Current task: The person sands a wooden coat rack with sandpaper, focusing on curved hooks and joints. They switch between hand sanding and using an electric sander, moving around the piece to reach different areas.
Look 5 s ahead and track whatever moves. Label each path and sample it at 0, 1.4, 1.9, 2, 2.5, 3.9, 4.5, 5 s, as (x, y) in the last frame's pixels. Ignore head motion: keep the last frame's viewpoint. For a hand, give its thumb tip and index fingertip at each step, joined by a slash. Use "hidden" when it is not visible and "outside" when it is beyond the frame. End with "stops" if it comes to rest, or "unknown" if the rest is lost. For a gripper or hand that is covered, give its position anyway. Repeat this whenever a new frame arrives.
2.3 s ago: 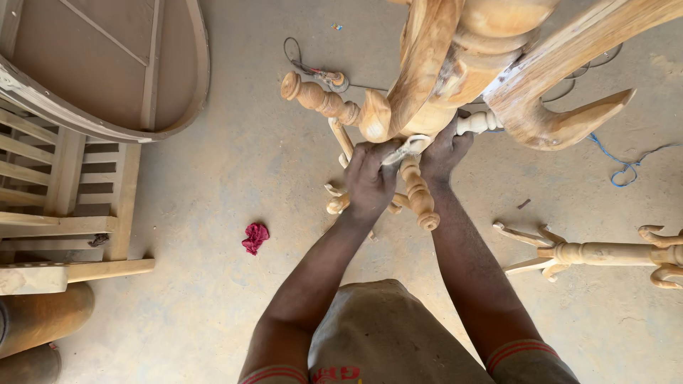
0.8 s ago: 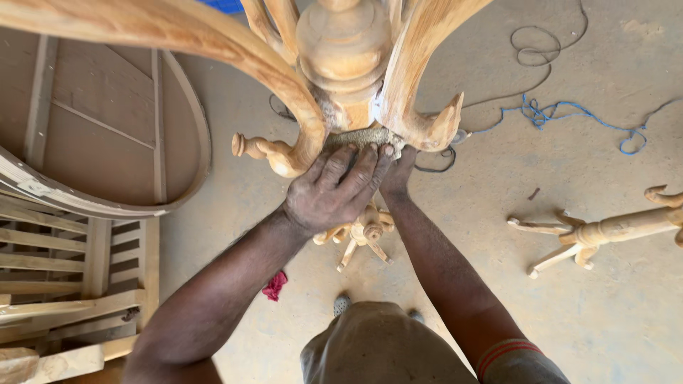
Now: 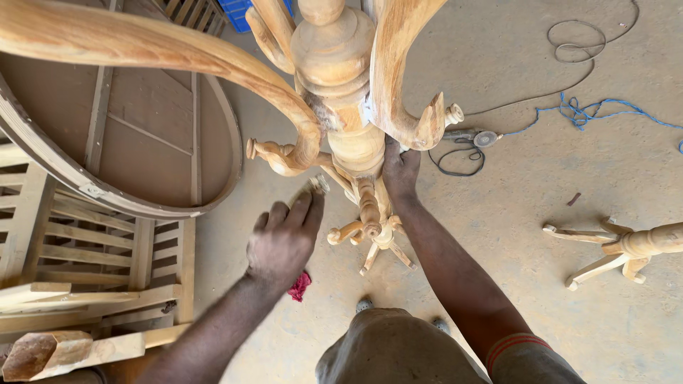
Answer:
folded piece of sandpaper: (316, 187) (346, 190) (331, 113) (328, 106) (372, 174) (345, 267) (370, 193) (314, 137)
left hand: (302, 207)/(311, 191) (408, 57)/(355, 3) (346, 64)/(310, 39) (335, 62)/(302, 41) (311, 75)/(286, 42) (259, 117)/(236, 77) (273, 93)/(257, 79) (316, 86)/(300, 82)
right hand: (391, 136)/(387, 129) (334, 152)/(342, 145) (331, 95)/(328, 97) (323, 91)/(323, 94) (365, 154)/(356, 153) (324, 237)/(316, 228) (357, 166)/(343, 158) (321, 133)/(329, 129)

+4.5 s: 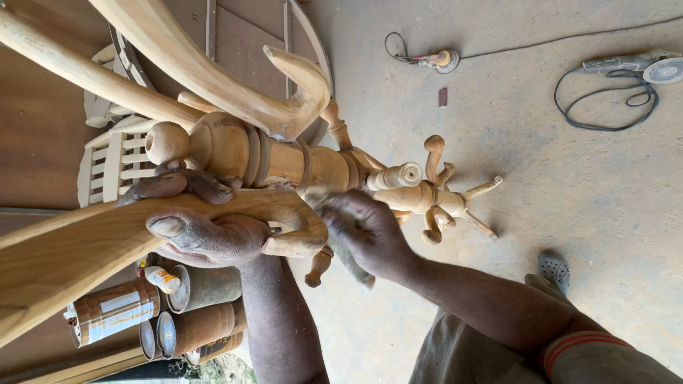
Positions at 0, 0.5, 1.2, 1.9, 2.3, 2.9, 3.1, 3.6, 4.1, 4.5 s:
folded piece of sandpaper: (339, 235) (282, 177) (307, 171) (290, 153) (308, 171) (299, 166) (241, 145) (281, 161) (357, 192) (320, 141)
left hand: (146, 220)/(167, 177) (184, 206)/(208, 171) (197, 198)/(202, 156) (204, 204)/(210, 163) (200, 215)/(207, 176) (199, 224)/(199, 182) (200, 217)/(201, 175) (205, 212)/(198, 171) (194, 215)/(203, 182) (198, 214)/(190, 189)
right hand: (325, 206)/(317, 193) (292, 169)/(298, 167) (318, 177)/(306, 163) (318, 169)/(301, 161) (317, 171)/(304, 169) (291, 165)/(283, 160) (286, 156)/(273, 160) (321, 165)/(301, 166) (363, 192)/(356, 178) (311, 120)/(306, 111)

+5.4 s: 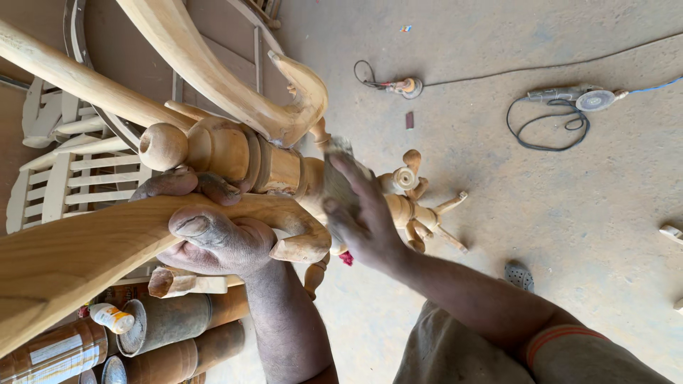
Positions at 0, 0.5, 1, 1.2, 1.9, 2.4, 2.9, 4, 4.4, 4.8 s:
folded piece of sandpaper: (339, 181) (309, 176) hidden hidden hidden (333, 221) hidden (331, 239) (297, 158) (299, 170)
left hand: (180, 215)/(188, 181) (188, 213)/(193, 175) (188, 219)/(193, 179) (188, 218)/(198, 187) (188, 211)/(191, 181) (187, 218)/(186, 178) (183, 210)/(168, 163) (162, 233)/(134, 202) (158, 247)/(132, 212) (164, 258)/(122, 227)
right hand: (323, 214)/(328, 165) (292, 240)/(304, 141) (292, 191)/(299, 150) (290, 180)/(298, 151) (291, 181)/(301, 151) (345, 244)/(323, 214) (294, 178)/(291, 138) (350, 259)/(336, 228) (307, 186)/(292, 157) (302, 175)/(285, 155)

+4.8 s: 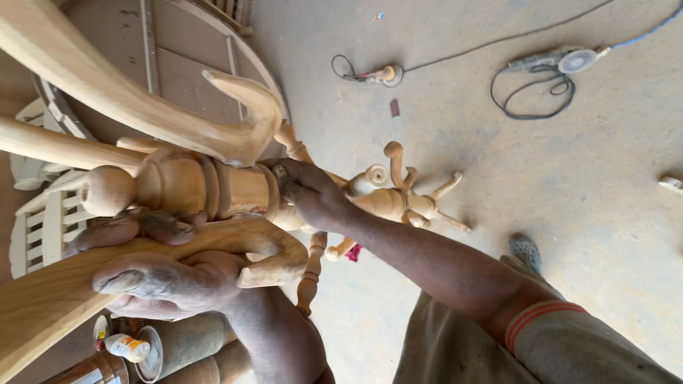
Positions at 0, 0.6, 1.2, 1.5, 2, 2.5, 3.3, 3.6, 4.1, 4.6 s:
folded piece of sandpaper: (280, 176) (288, 172) (368, 235) (338, 161) (378, 211) (357, 173) (364, 201) (344, 194) (342, 189) (368, 209)
left hand: (139, 292)/(82, 268) (162, 271)/(95, 272) (163, 257)/(98, 238) (193, 222)/(128, 254) (187, 252)/(126, 246) (200, 248)/(156, 235) (151, 233)/(183, 200) (156, 238)/(180, 200) (145, 243)/(182, 208) (185, 225)/(198, 193)
right hand: (283, 181)/(263, 163) (309, 199)/(295, 167) (381, 247)/(364, 222) (369, 186)/(358, 165) (392, 212)/(397, 177) (353, 226)/(358, 178) (381, 235)/(373, 213) (358, 224)/(349, 203) (362, 229)/(355, 198) (368, 250)/(361, 234)

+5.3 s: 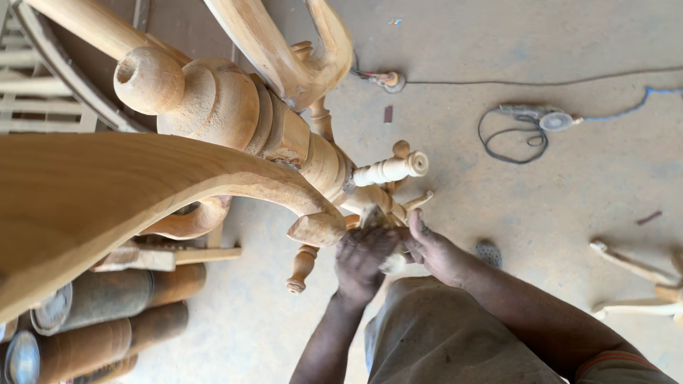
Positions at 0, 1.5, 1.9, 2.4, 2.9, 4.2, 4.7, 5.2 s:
folded piece of sandpaper: (382, 237) (356, 175) (330, 175) (337, 196) (348, 218) (374, 86) (255, 114) (275, 81)
left hand: (391, 248)/(387, 239) (355, 174)/(346, 178) (330, 172)/(326, 181) (331, 192)/(331, 196) (349, 214)/(346, 223) (254, 171)/(215, 185) (257, 159)/(224, 176) (265, 148)/(229, 161)
right hand: (416, 216)/(381, 236) (367, 114)/(383, 144) (357, 110)/(375, 141) (371, 132)/(391, 152) (373, 148)/(385, 165) (370, 98)/(340, 94) (260, 108)/(243, 106) (280, 60)/(261, 70)

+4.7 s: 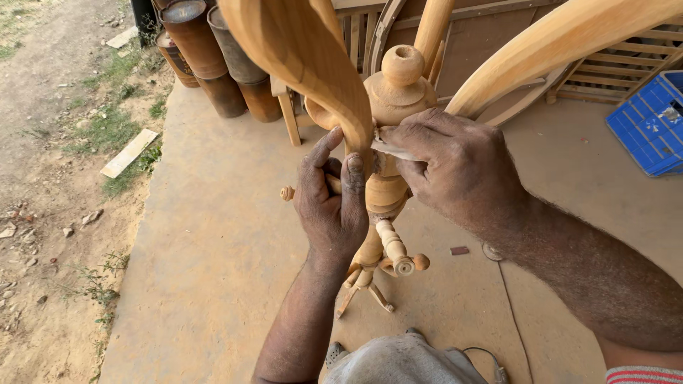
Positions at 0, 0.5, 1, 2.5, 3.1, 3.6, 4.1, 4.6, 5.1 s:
folded piece of sandpaper: (391, 147) (419, 157) (416, 113) (452, 155) (442, 132) (455, 140) (378, 86) (435, 103) (499, 178)
left hand: (356, 157)/(335, 135) (366, 161)/(346, 136) (365, 159)/(349, 138) (380, 155)/(370, 139) (380, 150)/(369, 133) (381, 150)/(370, 132) (383, 156)/(370, 137) (386, 154)/(375, 136) (390, 169)/(370, 142)
right hand: (397, 149)/(393, 136) (438, 157)/(422, 146) (434, 142)/(427, 123) (477, 174)/(471, 135) (451, 140)/(453, 108) (467, 151)/(465, 120) (422, 100)/(425, 84) (423, 120)/(429, 84) (491, 186)/(505, 176)

